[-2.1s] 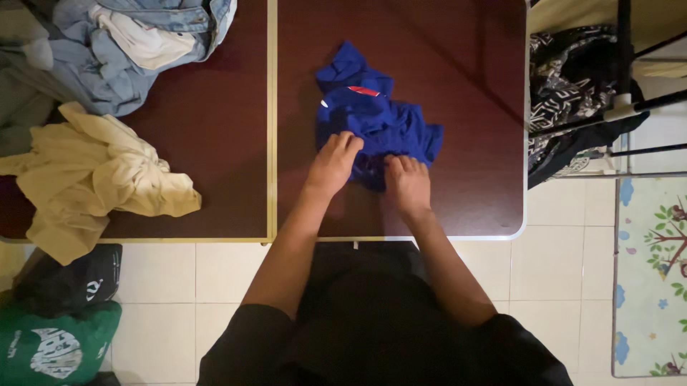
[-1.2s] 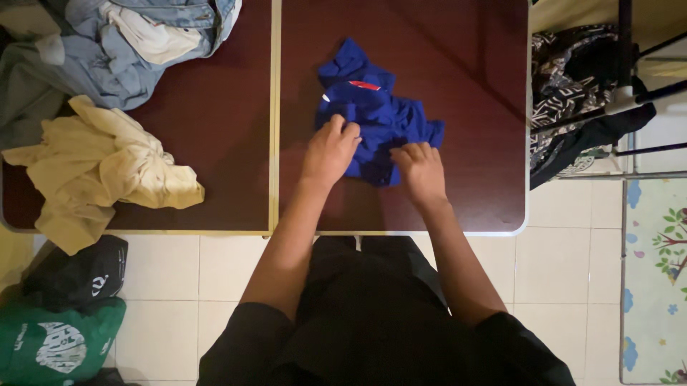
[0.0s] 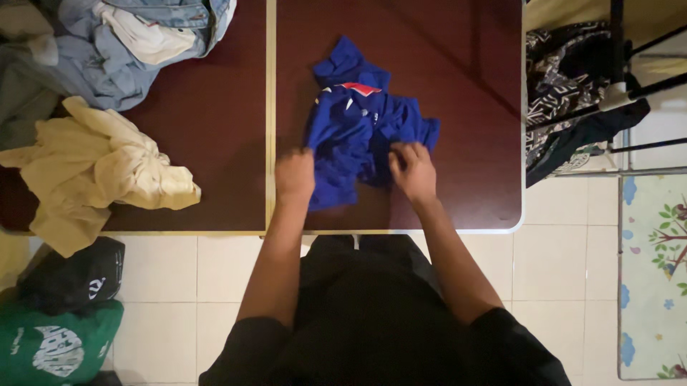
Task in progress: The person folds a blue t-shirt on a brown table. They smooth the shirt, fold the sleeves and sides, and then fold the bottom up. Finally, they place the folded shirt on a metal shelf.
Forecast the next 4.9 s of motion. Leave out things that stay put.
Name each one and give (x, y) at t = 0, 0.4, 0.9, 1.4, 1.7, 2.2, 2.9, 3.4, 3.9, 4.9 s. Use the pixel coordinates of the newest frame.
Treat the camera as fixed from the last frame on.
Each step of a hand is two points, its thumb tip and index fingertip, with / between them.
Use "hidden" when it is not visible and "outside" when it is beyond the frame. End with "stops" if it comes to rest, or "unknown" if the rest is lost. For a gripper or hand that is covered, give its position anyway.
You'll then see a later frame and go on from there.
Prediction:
blue t-shirt: (365, 124) (365, 123) (358, 128) (370, 121) (367, 123) (370, 121) (375, 128) (378, 118) (382, 109) (378, 119)
left hand: (307, 162)/(306, 157) (352, 126)/(356, 117) (284, 116)/(290, 105) (346, 141)/(361, 123) (340, 149)/(343, 143) (317, 147)/(321, 141) (371, 133)/(367, 123) (322, 118)/(322, 113) (349, 128)/(354, 118) (347, 144)/(336, 136)
right hand: (389, 159)/(391, 149) (390, 144)/(378, 127) (434, 120)/(433, 118) (392, 134)/(392, 129) (400, 123)/(400, 123) (438, 99)/(432, 96) (397, 117)/(388, 107) (450, 93)/(445, 92) (403, 120)/(407, 113) (396, 143)/(408, 126)

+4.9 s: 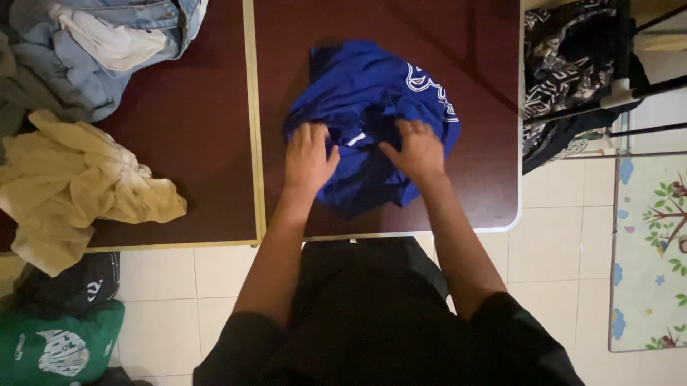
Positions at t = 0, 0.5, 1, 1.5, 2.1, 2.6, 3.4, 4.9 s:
blue t-shirt: (368, 120) (366, 123) (367, 132) (366, 128) (355, 145) (356, 150) (351, 160) (341, 237)
left hand: (337, 148)/(324, 140) (262, 149)/(263, 148) (342, 131)/(329, 125) (354, 147)/(347, 148) (334, 202)/(323, 184) (292, 203)/(291, 194) (303, 218)/(303, 209) (282, 288)/(283, 269)
right hand: (388, 145)/(400, 127) (481, 146)/(481, 139) (419, 141)/(430, 121) (389, 148)/(390, 140) (402, 206)/(428, 176) (425, 201)/(431, 202) (415, 229)/(411, 213) (399, 282)/(397, 272)

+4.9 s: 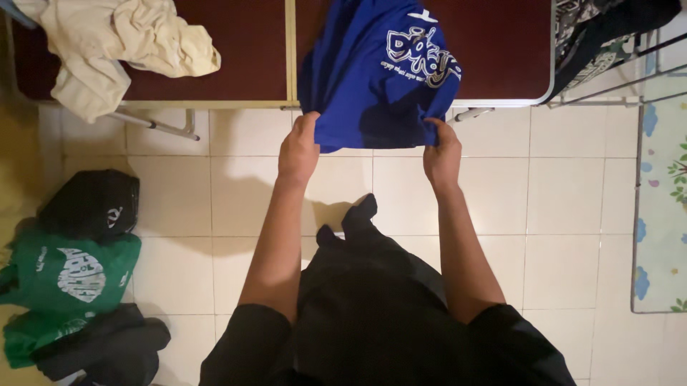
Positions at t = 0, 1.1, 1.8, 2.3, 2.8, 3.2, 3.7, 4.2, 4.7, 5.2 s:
blue t-shirt: (374, 75) (363, 168) (370, 266) (346, 266) (333, 267) (331, 282) (341, 280) (346, 267) (371, 256) (383, 208)
left hand: (311, 141)/(314, 113) (305, 200)/(304, 185) (315, 247)/(306, 237) (286, 270)/(258, 255) (253, 271)/(265, 250) (270, 264)/(277, 251) (293, 270)/(274, 256) (271, 255)/(262, 246) (307, 249)/(300, 233) (318, 190)/(316, 178)
right hand: (430, 133)/(428, 119) (443, 204)/(438, 190) (439, 247)/(434, 233) (431, 255)/(423, 242) (405, 269)/(419, 261) (410, 273)/(410, 266) (405, 267)/(415, 263) (422, 265)/(432, 253) (452, 242)/(460, 245) (473, 183)/(474, 174)

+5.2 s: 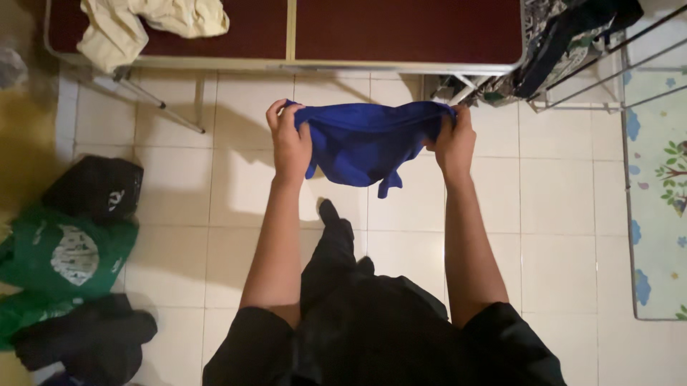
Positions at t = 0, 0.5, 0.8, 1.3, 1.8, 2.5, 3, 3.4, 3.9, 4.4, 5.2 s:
blue t-shirt: (365, 140) (361, 42) (368, 17) (358, 38) (359, 27) outside outside outside outside outside outside
left hand: (304, 123)/(303, 108) (304, 26)/(301, 9) outside (328, 14)/outside (330, 33)/outside (343, 6)/outside outside (339, 16)/outside outside (330, 23)/outside (302, 10)/(295, 5)
right hand: (447, 114)/(448, 109) (442, 32)/(443, 29) outside (395, 14)/outside (388, 33)/(398, 15) (376, 0)/outside outside (369, 17)/outside outside (367, 21)/(379, 2) (365, 34)/(368, 25)

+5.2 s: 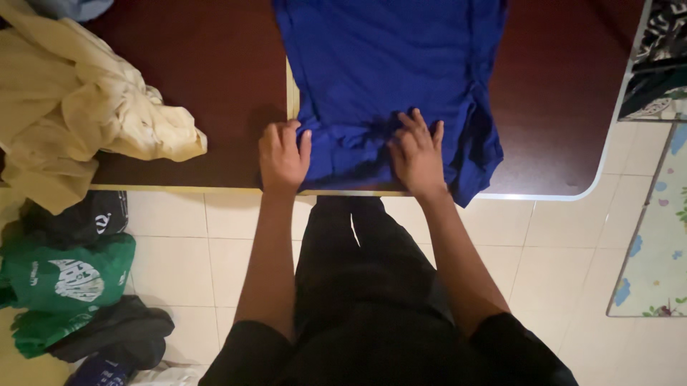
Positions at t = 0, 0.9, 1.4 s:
left hand: (307, 131)/(296, 125) (304, 125)/(300, 98) (273, 83)/(270, 83)
right hand: (392, 145)/(396, 132) (396, 123)/(405, 121) (390, 76)/(407, 39)

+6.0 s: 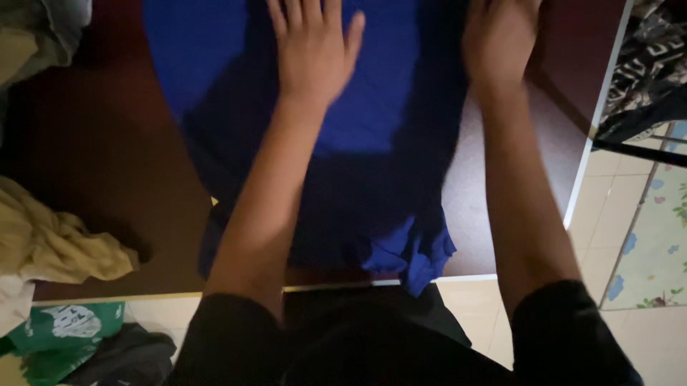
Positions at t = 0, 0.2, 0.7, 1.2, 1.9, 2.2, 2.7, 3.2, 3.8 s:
blue t-shirt: (338, 123) (326, 118) (311, 126) (313, 133) (322, 174) (323, 183) (323, 179) (327, 185) (327, 207)
left hand: (360, 19)/outside (368, 140)/(334, 88) (355, 171)/(346, 128) (319, 237)/(334, 222) (361, 251)/(370, 241) (346, 262)/(352, 252) (354, 256)/(350, 246) (354, 249)/(355, 232) (271, 260)/(256, 252)
right hand: (483, 10)/outside (413, 135)/(430, 103) (406, 168)/(426, 137) (408, 220)/(430, 204) (454, 224)/(464, 207) (493, 199)/(509, 186) (480, 201)/(499, 187) (414, 229)/(439, 201) (345, 254)/(359, 221)

